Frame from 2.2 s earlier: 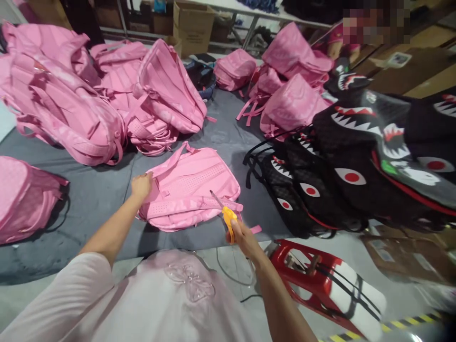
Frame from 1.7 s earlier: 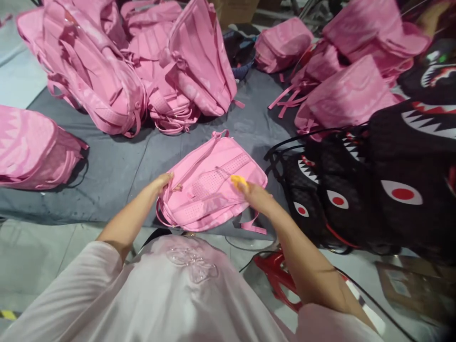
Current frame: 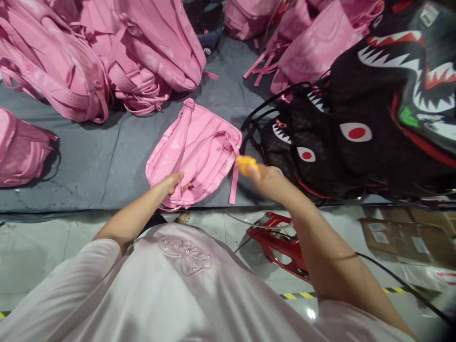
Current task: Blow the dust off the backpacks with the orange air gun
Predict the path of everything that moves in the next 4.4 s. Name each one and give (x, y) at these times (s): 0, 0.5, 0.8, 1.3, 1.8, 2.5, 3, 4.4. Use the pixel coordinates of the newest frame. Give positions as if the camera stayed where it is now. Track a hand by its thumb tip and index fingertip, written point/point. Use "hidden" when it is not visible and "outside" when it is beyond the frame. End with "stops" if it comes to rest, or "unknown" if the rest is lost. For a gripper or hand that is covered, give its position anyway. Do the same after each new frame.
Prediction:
orange air gun: (247, 165) (219, 213) (197, 212) (196, 208) (206, 199) (205, 222) (178, 219) (205, 226)
pink backpack: (194, 157) (194, 157) (193, 157) (196, 154) (197, 153) (193, 147) (190, 147) (171, 147)
right hand: (241, 169)/(242, 177) (218, 214)/(222, 220) (195, 214)/(199, 218) (192, 211)/(198, 214) (202, 202)/(208, 206) (200, 227)/(203, 229) (175, 225)/(180, 227) (205, 230)/(204, 231)

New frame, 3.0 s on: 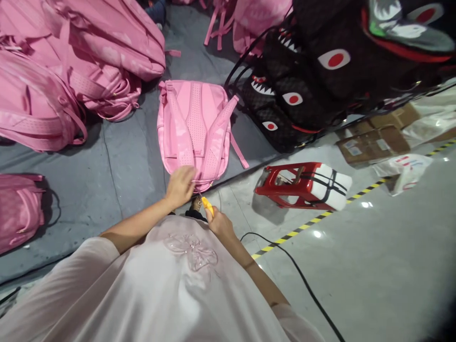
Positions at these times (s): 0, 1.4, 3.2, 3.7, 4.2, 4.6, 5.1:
orange air gun: (207, 206) (233, 202) (206, 141) (197, 178) (192, 166) (187, 171) hidden
pink backpack: (195, 133) (176, 141) (156, 137) (164, 139) (180, 132) (182, 135) (169, 134)
left hand: (192, 182)/(192, 166) (207, 199)/(204, 184) (146, 121)/(143, 134) (162, 124)/(161, 134) (163, 121)/(157, 134) (172, 123)/(168, 131) (181, 149)/(187, 144)
right hand: (208, 212)/(211, 213) (235, 205)/(233, 207) (202, 143)/(211, 146) (194, 184)/(201, 179) (192, 169)/(197, 165) (191, 172)/(196, 168) unknown

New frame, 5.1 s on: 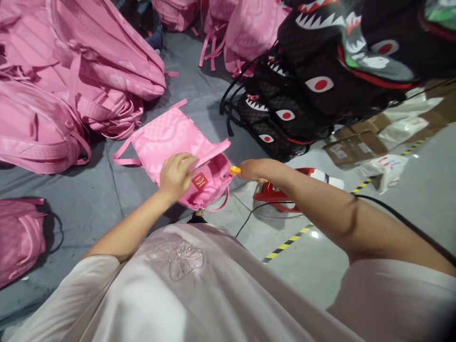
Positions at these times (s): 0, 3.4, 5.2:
orange air gun: hidden (190, 106) outside
pink backpack: (182, 155) outside hidden
blue checkered shark backpack: (146, 24) (146, 24) (173, 22)
left hand: (194, 169)/(199, 164) outside (163, 162)/(157, 156)

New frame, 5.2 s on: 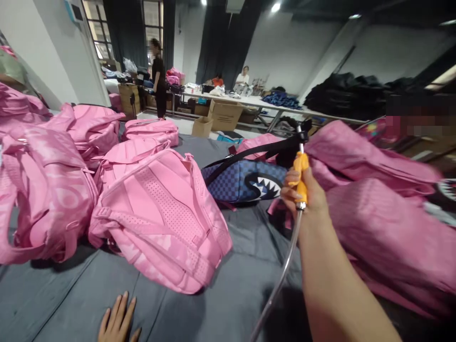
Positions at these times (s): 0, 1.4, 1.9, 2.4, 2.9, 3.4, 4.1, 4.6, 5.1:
orange air gun: (300, 176) outside outside hidden outside outside outside outside hidden
blue checkered shark backpack: (242, 181) hidden hidden outside outside outside outside outside outside

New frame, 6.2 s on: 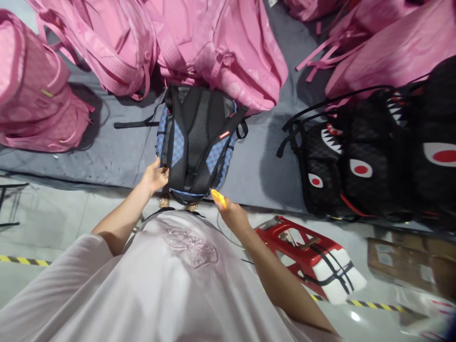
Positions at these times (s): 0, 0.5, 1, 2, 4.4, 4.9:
orange air gun: (219, 199) (225, 196) (220, 185) (219, 232) hidden hidden
blue checkered shark backpack: (197, 143) (197, 139) (200, 139) (199, 138) (235, 164) (214, 137)
left hand: (159, 159)/(170, 163) (164, 154)/(184, 163) (162, 155)/(184, 162) (171, 151)/(192, 164) (263, 192)/(246, 193) (223, 115)/(211, 122)
right hand: (217, 202)/(222, 203) (217, 200)/(224, 202) (218, 189)/(222, 190) (214, 229)/(215, 233) unknown

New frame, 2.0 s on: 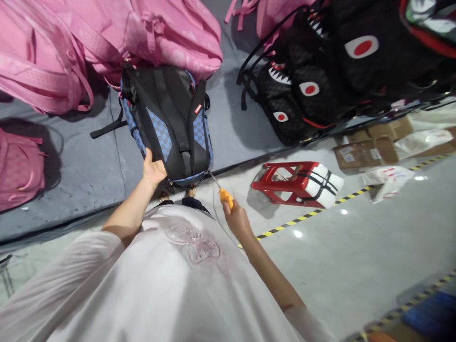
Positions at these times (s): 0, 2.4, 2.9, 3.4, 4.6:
orange air gun: (226, 199) hidden hidden (232, 151) (206, 145)
blue checkered shark backpack: (167, 123) (211, 126) (181, 113) (172, 108) (198, 106)
left hand: (147, 148)/(173, 151) (245, 139)/(232, 148) (179, 87)/(171, 100) (166, 82)/(163, 99) (183, 81)/(175, 97)

